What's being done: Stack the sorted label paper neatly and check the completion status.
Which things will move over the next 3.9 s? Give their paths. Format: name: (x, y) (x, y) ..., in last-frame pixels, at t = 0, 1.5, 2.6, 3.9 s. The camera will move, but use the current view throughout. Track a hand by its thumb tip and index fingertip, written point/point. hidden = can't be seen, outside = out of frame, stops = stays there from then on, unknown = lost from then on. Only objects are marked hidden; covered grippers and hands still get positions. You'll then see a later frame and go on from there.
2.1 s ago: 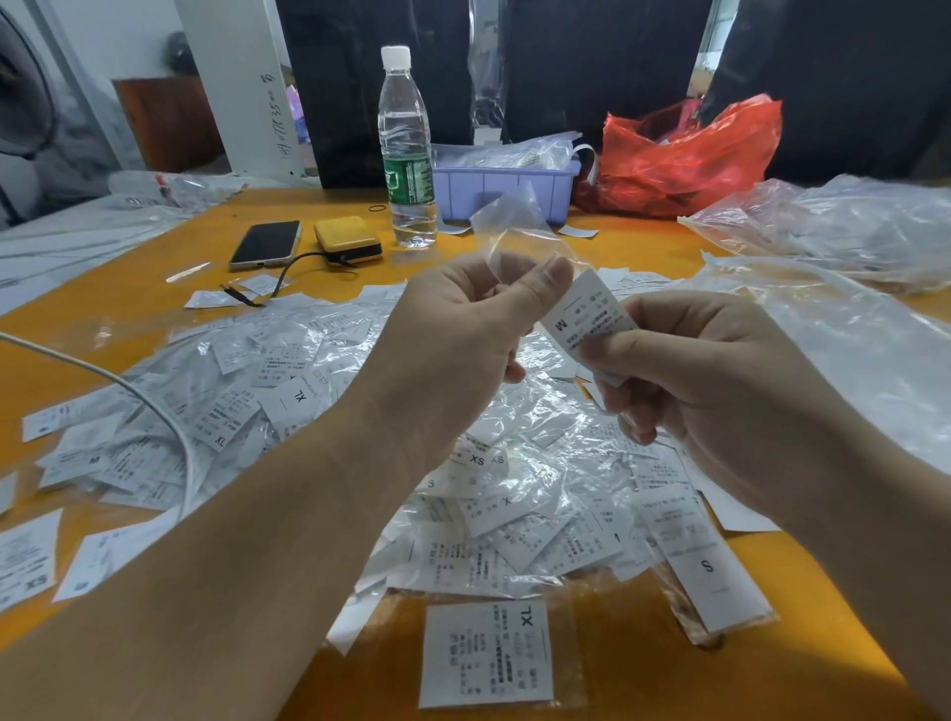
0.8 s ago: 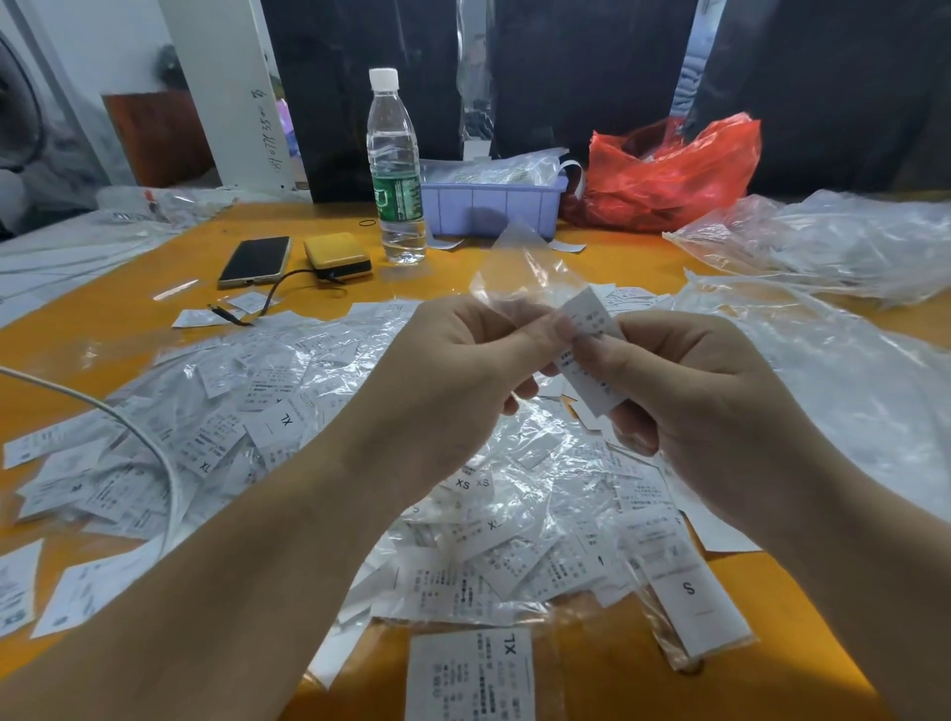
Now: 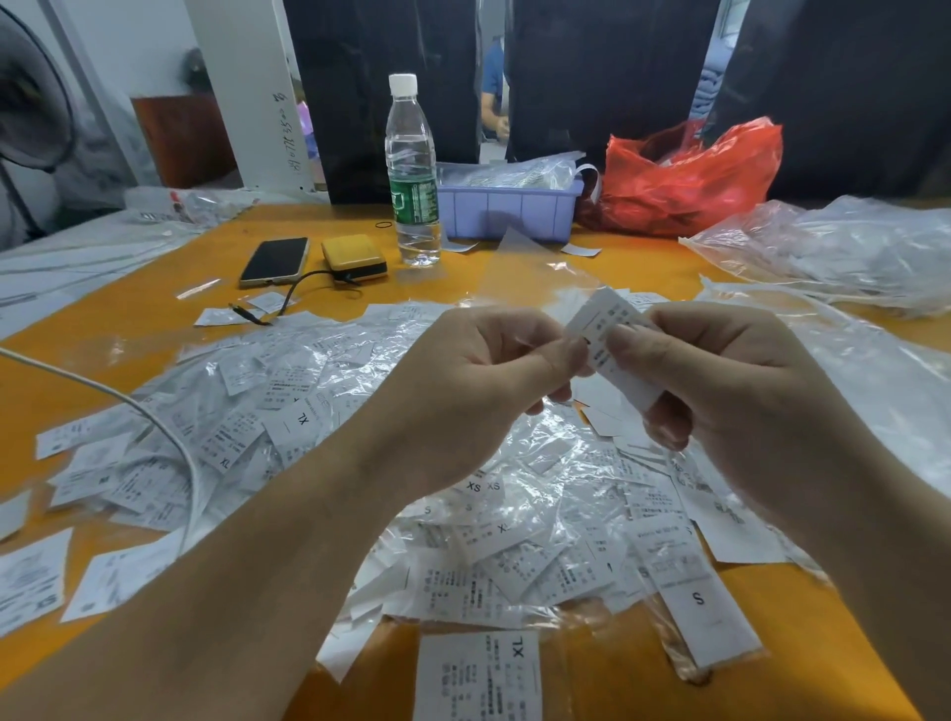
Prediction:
white M size label: (617, 345) (644, 349) (596, 349) hidden
small clear plastic bag: (532, 279) (536, 312) (585, 339) hidden
left hand: (588, 343)/(604, 376) (612, 380)/(607, 404) (574, 344)/(577, 341) (527, 407)/(569, 392)
right hand: (616, 334)/(598, 381) (636, 340)/(646, 392) (599, 384)/(644, 388) (600, 405)/(570, 400)

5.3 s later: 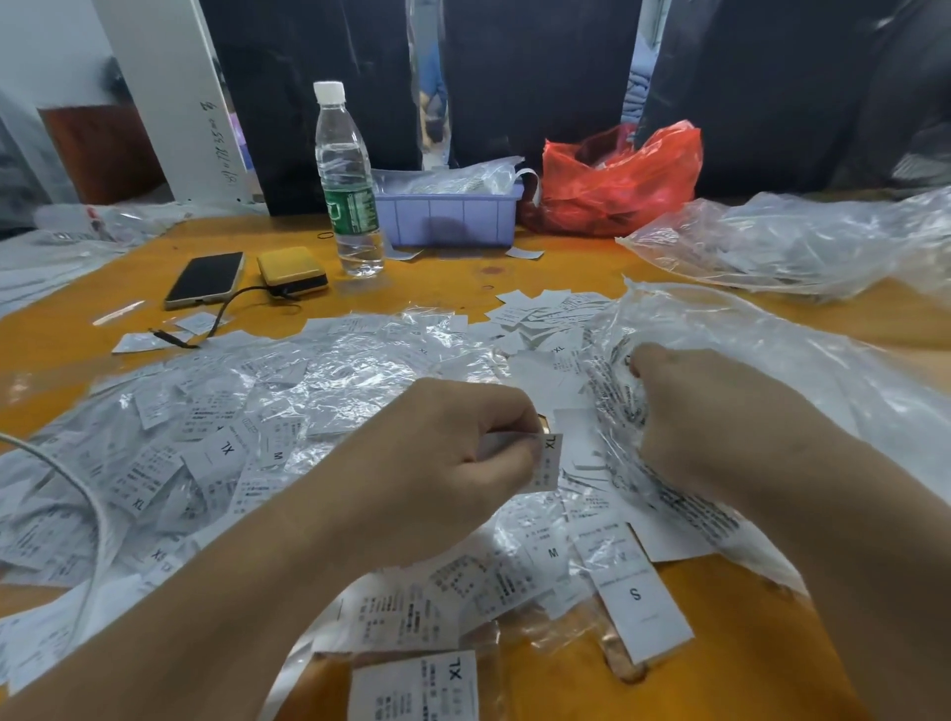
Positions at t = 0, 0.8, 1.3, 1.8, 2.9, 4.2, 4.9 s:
white XL size label: (535, 461) (530, 445) (497, 429) hidden (464, 350) (476, 355) (472, 353)
small clear plastic bag: hidden hidden (536, 370) (528, 378) (565, 315) (573, 314) (553, 327)
left hand: (539, 437)/(540, 470) (527, 424)/(540, 441) (480, 400)/(512, 416) (529, 401)/(524, 428) (497, 356)/(480, 288) (487, 330)/(509, 355) (494, 329)/(498, 352)
right hand: (659, 412)/(631, 373) (661, 369)/(610, 320) (520, 401)/(536, 299) (508, 361)/(531, 305) (552, 344)/(550, 346) (539, 342)/(548, 354) (547, 341)/(535, 352)

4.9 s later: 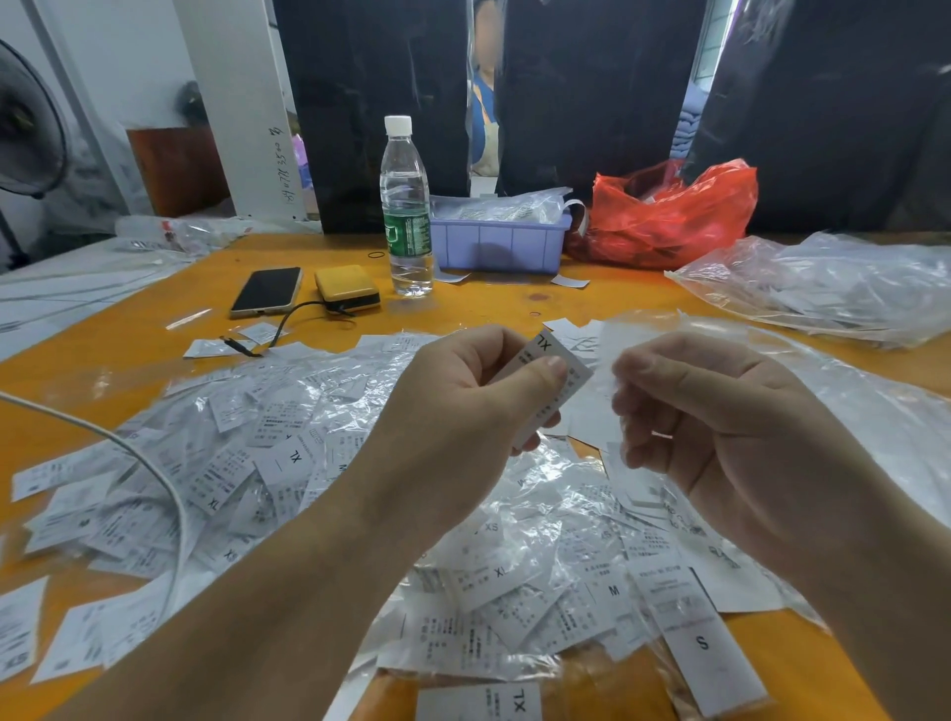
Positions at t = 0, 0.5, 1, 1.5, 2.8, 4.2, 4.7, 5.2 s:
white XL size label: (547, 384) (554, 388) hidden hidden (525, 400) (563, 432) (584, 444) (577, 438)
small clear plastic bag: (636, 364) (625, 369) (607, 418) (602, 445) (603, 383) (615, 375) (632, 341) (611, 367)
left hand: (569, 361)/(574, 384) (575, 368)/(583, 390) (543, 367)/(579, 383) (589, 409)/(582, 434) (594, 400)/(598, 414) (580, 406)/(587, 406) (600, 412)/(604, 436) (582, 403)/(591, 426)
right hand: (631, 378)/(614, 388) (609, 390)/(597, 402) (605, 473)/(590, 479) (578, 464)/(600, 485) (618, 380)/(633, 403) (595, 416)/(582, 420) (609, 387)/(609, 398) (600, 399)/(598, 408)

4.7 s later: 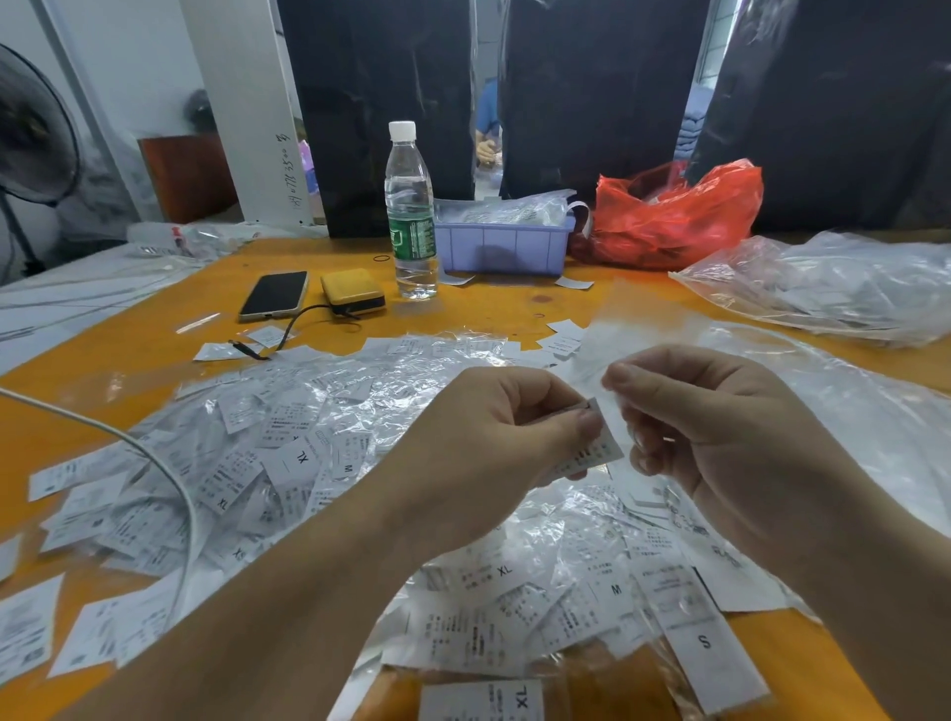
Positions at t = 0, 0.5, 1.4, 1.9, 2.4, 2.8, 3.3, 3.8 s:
white XL size label: (585, 444) (578, 438) (569, 433) (551, 413) (567, 431) (572, 456) (570, 446) (564, 445)
small clear plastic bag: (632, 342) (611, 368) (601, 375) (615, 410) (624, 374) stops
left hand: (601, 412)/(605, 436) (583, 403)/(592, 427) (580, 394)/(585, 409) (572, 376)/(579, 387) (579, 392)/(578, 406) (589, 423)/(587, 418) (589, 410)/(576, 416) (588, 411)/(577, 418)
right hand: (609, 388)/(609, 398) (601, 399)/(599, 409) (588, 421)/(584, 431) (580, 428)/(584, 435) (574, 435)/(591, 432) (596, 420)/(589, 426) (587, 410)/(588, 428) (586, 417)/(582, 428)

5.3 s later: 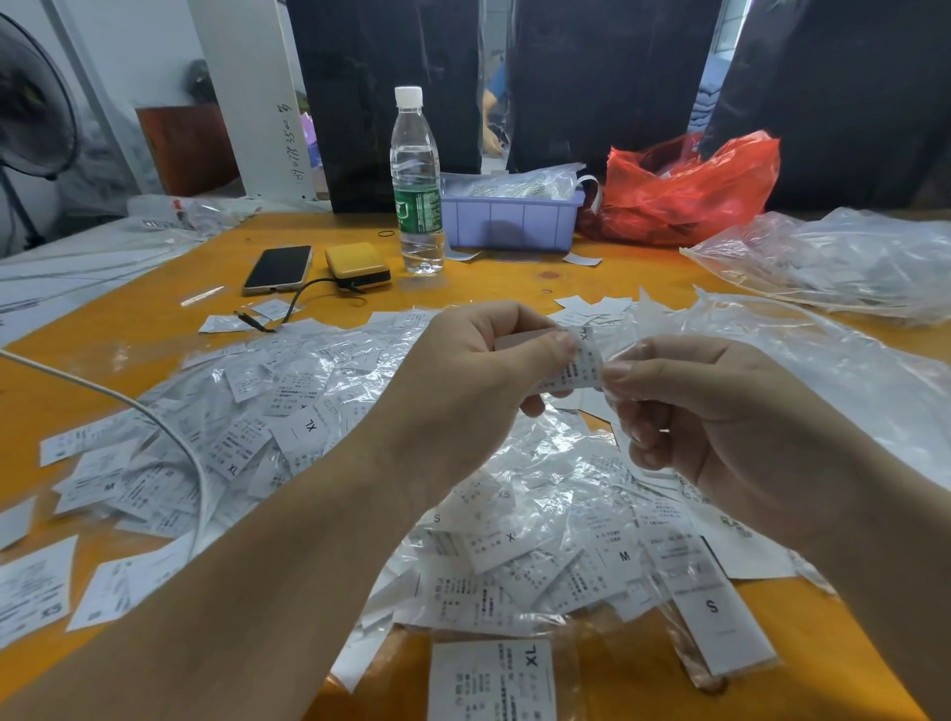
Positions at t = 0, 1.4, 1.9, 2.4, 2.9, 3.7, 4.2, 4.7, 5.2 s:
white XL size label: (565, 361) (584, 358) (609, 352) (607, 359) (610, 349) hidden hidden hidden hidden
small clear plastic bag: (632, 357) (630, 358) (649, 337) (641, 340) (628, 343) hidden hidden hidden hidden
left hand: (570, 339)/(576, 361) (593, 352)/(588, 380) (569, 344)/(569, 362) (566, 337)/(573, 374) (559, 348)/(567, 363) (484, 388)/(467, 369) (535, 398)/(527, 406) (540, 408)/(535, 416) (596, 341)/(600, 415)
right hand: (603, 387)/(610, 399) (597, 395)/(583, 403) (608, 379)/(578, 374) (613, 386)/(610, 302) (617, 362)/(584, 359) (605, 418)/(600, 408) (663, 420)/(612, 378) (641, 426)/(610, 416) (598, 379)/(574, 376)

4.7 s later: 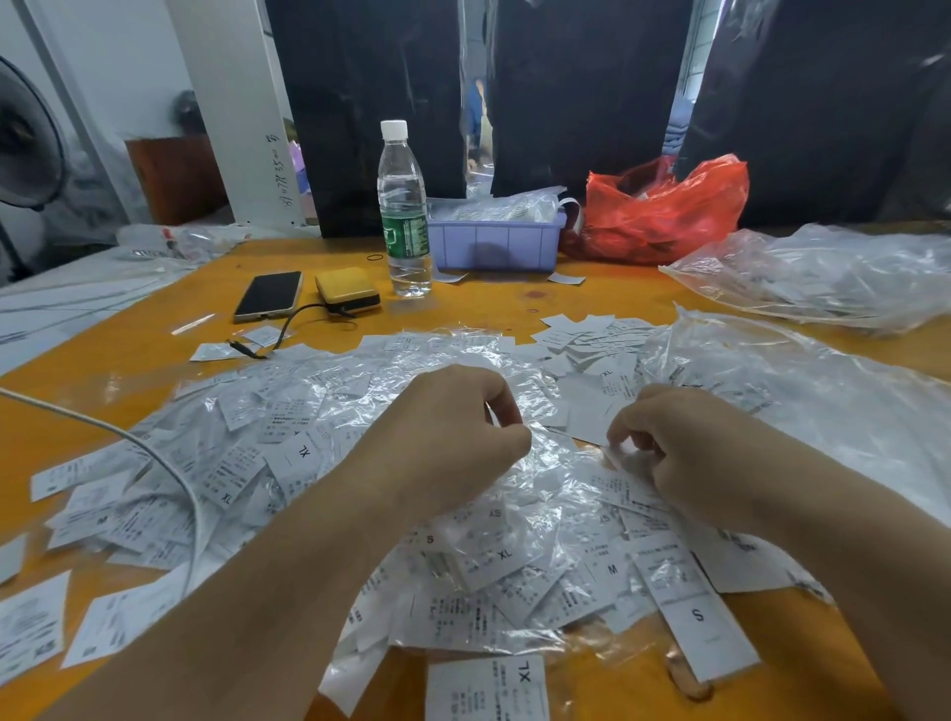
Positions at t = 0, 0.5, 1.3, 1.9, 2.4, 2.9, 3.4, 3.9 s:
white printed size label: hidden hidden (584, 448) (629, 462) (626, 466) (560, 438) hidden hidden
small clear plastic bag: hidden hidden hidden hidden hidden (597, 367) (570, 381) (578, 353)
left hand: (527, 427)/(523, 435) (576, 363)/(584, 432) (579, 422)/(586, 450) (609, 444)/(642, 452) (608, 447)/(646, 464) (547, 407)/(581, 429) (559, 370)/(564, 386) (587, 365)/(553, 400)
right hand: (626, 441)/(596, 432) (578, 400)/(557, 397) (655, 425)/(626, 427) (722, 450)/(733, 444) (734, 444)/(725, 450) (629, 362)/(613, 356) (610, 398)/(576, 372) (597, 384)/(588, 394)

